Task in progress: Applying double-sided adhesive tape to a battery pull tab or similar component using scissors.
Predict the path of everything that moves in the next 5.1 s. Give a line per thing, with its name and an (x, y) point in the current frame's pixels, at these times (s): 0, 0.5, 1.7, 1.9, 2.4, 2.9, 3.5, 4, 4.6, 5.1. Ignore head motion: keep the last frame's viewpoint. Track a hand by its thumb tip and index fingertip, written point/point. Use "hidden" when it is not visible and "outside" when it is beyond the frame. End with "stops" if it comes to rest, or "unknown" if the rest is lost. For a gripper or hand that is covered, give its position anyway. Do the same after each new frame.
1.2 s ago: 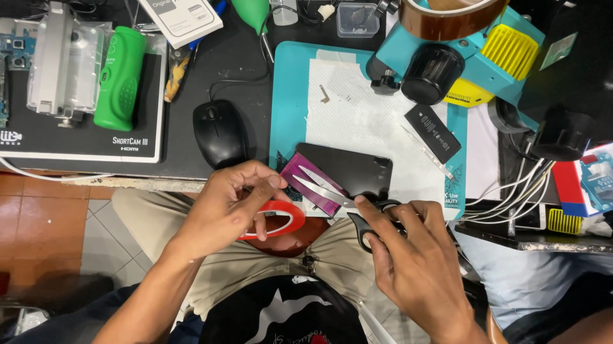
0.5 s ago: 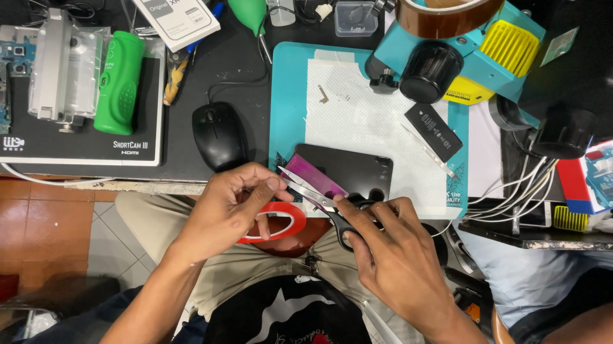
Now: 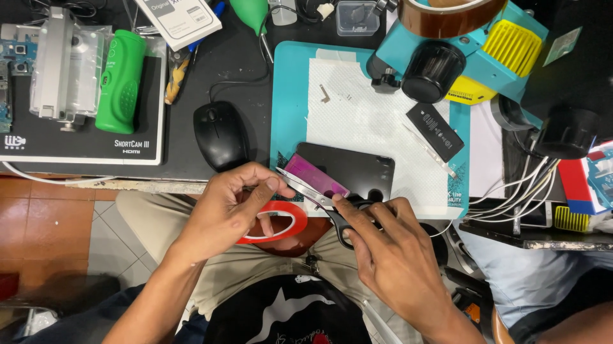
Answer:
red double-sided tape roll: (272, 223) (273, 224) (278, 268) (287, 279) (282, 264) (278, 259) (269, 248) (265, 245) (273, 264) (153, 183)
black-handled scissors: (331, 205) (332, 205) (411, 157) stops
left hand: (277, 180)/(287, 192) (276, 183)/(288, 192) (305, 268)/(310, 260) (317, 281)/(324, 265) (302, 283)/(310, 259) (308, 272)/(307, 243) (289, 274)/(298, 252) (279, 277)/(297, 253) (260, 271)/(263, 262) (138, 190)/(126, 194)
right hand: (352, 231)/(337, 198) (357, 230)/(337, 195) (365, 236)/(369, 209) (323, 251)/(327, 246) (342, 259)/(335, 235) (332, 261)/(336, 262) (327, 248)/(330, 249) (325, 244)/(328, 246) (308, 258)/(307, 248) (306, 202)/(325, 165)

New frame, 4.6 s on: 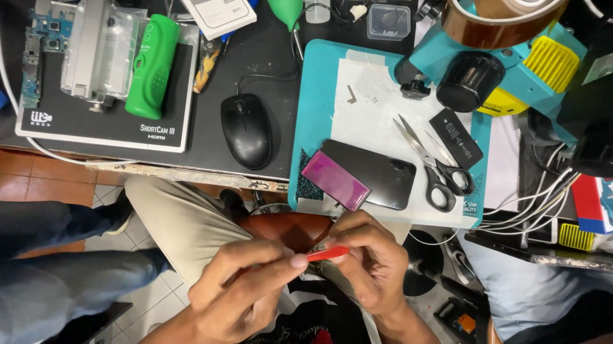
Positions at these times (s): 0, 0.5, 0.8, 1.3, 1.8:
red double-sided tape roll: (308, 257) (196, 168) (233, 94) (253, 79) (257, 73)
magenta-backed phone battery: (335, 180) (335, 180) (334, 181) (351, 187) (329, 232)
left hand: (290, 264)/(296, 255) (175, 175)/(166, 178) (243, 110)/(245, 106) (295, 121)/(296, 102) (320, 251)/(331, 195)
right hand: (331, 255)/(330, 245) (329, 200)/(351, 164) (325, 196)/(342, 161) (344, 201)/(366, 177) (325, 252)/(341, 218)

